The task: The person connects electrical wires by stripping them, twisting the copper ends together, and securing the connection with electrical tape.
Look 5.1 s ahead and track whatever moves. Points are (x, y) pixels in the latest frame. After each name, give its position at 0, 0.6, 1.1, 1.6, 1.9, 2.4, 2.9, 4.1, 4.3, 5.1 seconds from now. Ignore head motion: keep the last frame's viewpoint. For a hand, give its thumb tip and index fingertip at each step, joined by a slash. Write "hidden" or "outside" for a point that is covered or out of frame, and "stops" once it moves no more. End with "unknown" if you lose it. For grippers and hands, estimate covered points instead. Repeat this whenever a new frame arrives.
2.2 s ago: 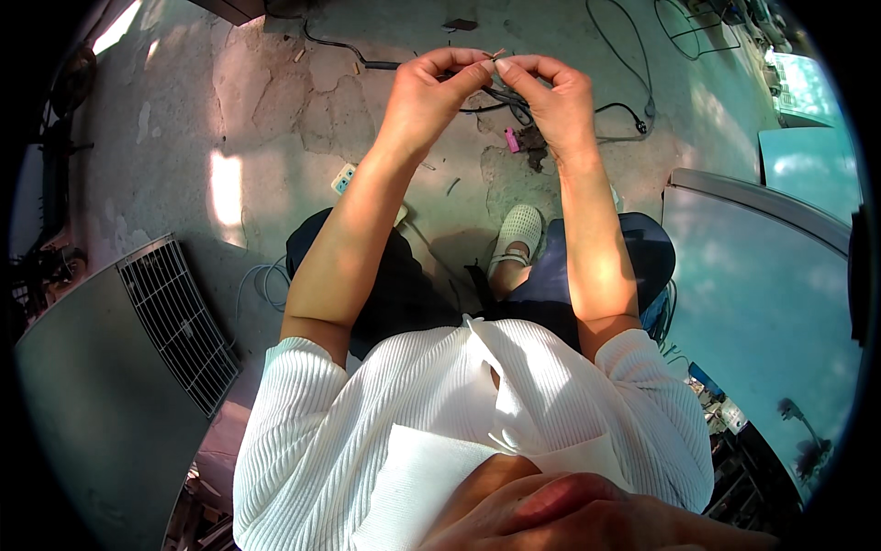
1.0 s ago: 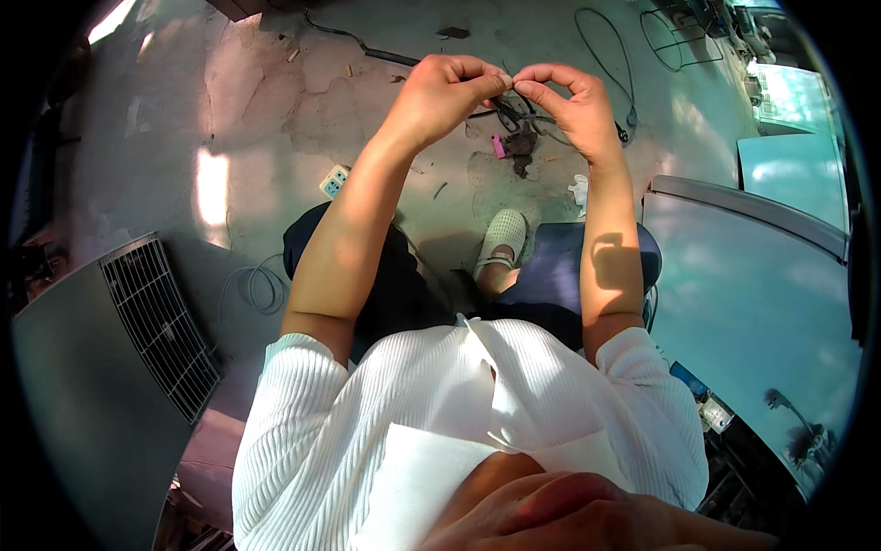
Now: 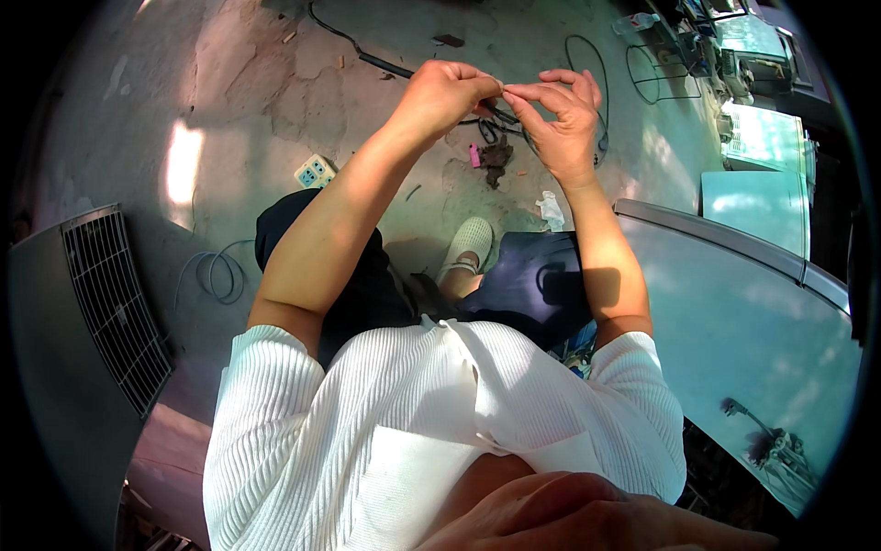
dark electrical cables with spliced wire ends: (500, 91) (492, 96) (469, 92) (444, 117) (446, 126) (439, 140) (431, 148) (425, 160) (423, 165) (417, 171)
left hand: (497, 83)/(501, 89) (487, 110)/(479, 91) (461, 98)/(460, 88) (447, 122)/(437, 119) (444, 132)/(443, 135) (450, 148)/(439, 148) (432, 153)/(426, 152) (424, 168)/(423, 165) (423, 174)/(422, 170) (420, 176)/(416, 181)
right hand: (511, 99)/(514, 91) (504, 97)/(505, 91) (477, 95)/(470, 97) (454, 119)/(446, 119) (463, 129)/(461, 125) (463, 148)/(448, 138) (443, 155)/(436, 144) (425, 143)/(419, 155) (417, 152)/(421, 165) (418, 160)/(421, 183)

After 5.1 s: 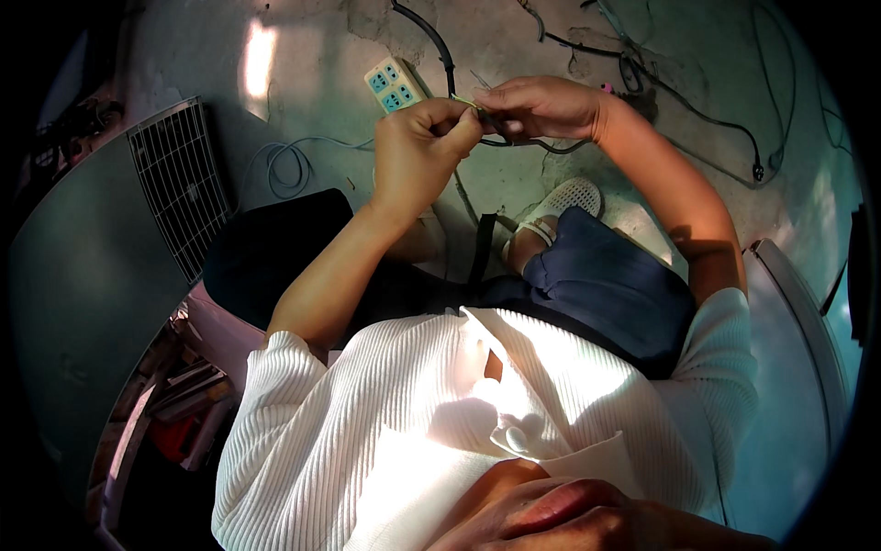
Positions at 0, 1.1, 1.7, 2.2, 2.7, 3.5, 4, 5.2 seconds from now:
dark electrical cables with spliced wire ends: (475, 107) (460, 95) (465, 95) (468, 94) (471, 92) (472, 95) (471, 95) (480, 91)
left hand: (474, 116)/(473, 120) (465, 108)/(455, 110) (459, 104)/(469, 108) (440, 94)/(469, 105) (455, 86)/(477, 100) (475, 104)/(467, 110) (461, 98)/(471, 108) (472, 102)/(468, 96)
right hand: (478, 91)/(480, 125) (461, 86)/(448, 94) (474, 89)/(466, 94) (478, 87)/(469, 94) (483, 84)/(474, 90) (481, 92)/(476, 102) (477, 92)/(472, 96) (485, 82)/(484, 92)

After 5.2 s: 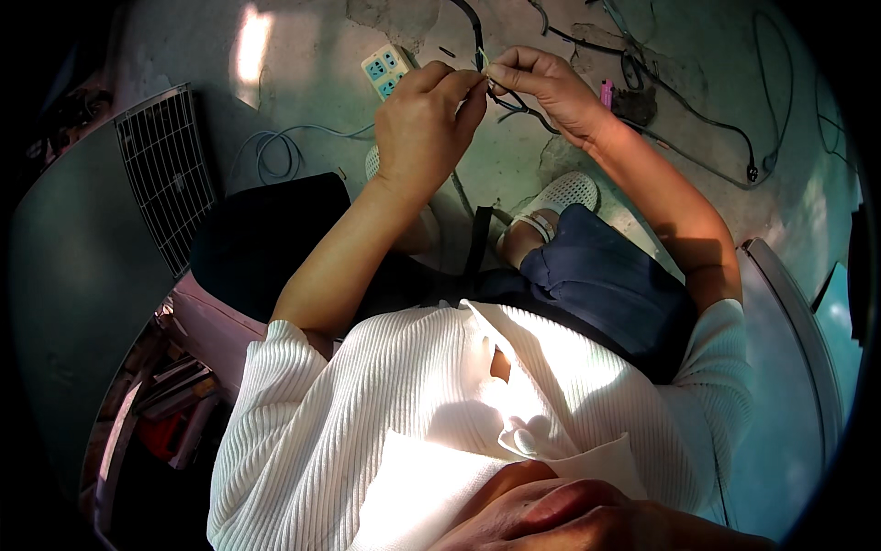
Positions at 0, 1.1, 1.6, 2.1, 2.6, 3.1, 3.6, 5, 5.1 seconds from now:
dark electrical cables with spliced wire ends: (487, 79) (497, 77) (497, 78) (487, 84) (488, 86) (497, 85) (498, 87) (611, 92) (603, 82)
left hand: (479, 89)/(475, 83) (498, 85)/(477, 71) (488, 82)/(483, 74) (479, 83)/(477, 80) (484, 92)/(476, 93) (490, 89)/(487, 77) (489, 85)/(487, 80) (611, 112)/(610, 79) (604, 97)/(600, 68)
right hand: (492, 70)/(491, 81) (505, 68)/(498, 75) (501, 65)/(494, 72) (498, 86)/(487, 82) (498, 85)/(485, 79) (506, 84)/(492, 77) (507, 91)/(493, 77) (631, 120)/(632, 114) (627, 111)/(628, 106)

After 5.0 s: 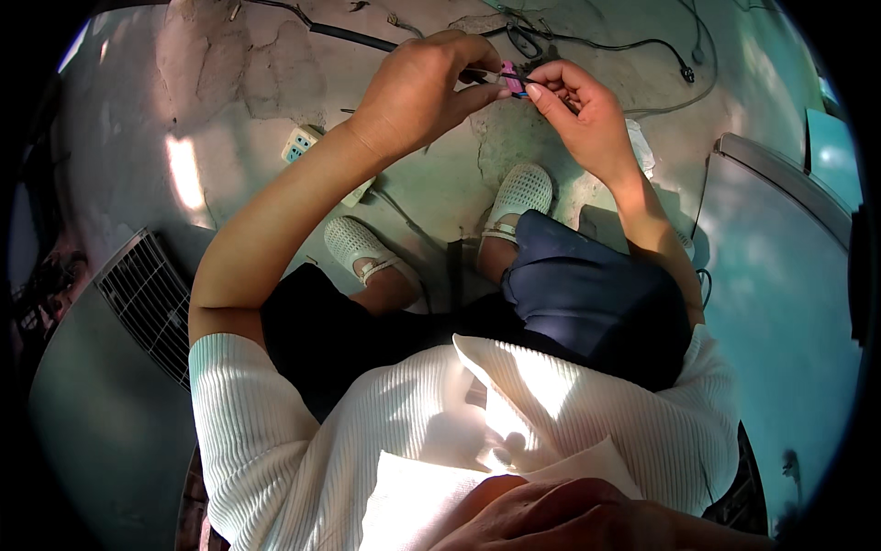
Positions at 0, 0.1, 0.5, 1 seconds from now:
dark electrical cables with spliced wire ends: (496, 76) (482, 71) (455, 59) (425, 72)
left hand: (502, 96)/(487, 64) (488, 86)/(471, 59) (438, 68)/(432, 58) (418, 80)/(421, 70)
right hand: (529, 92)/(529, 86) (520, 86)/(520, 79) (490, 69)/(491, 59) (444, 75)/(442, 64)

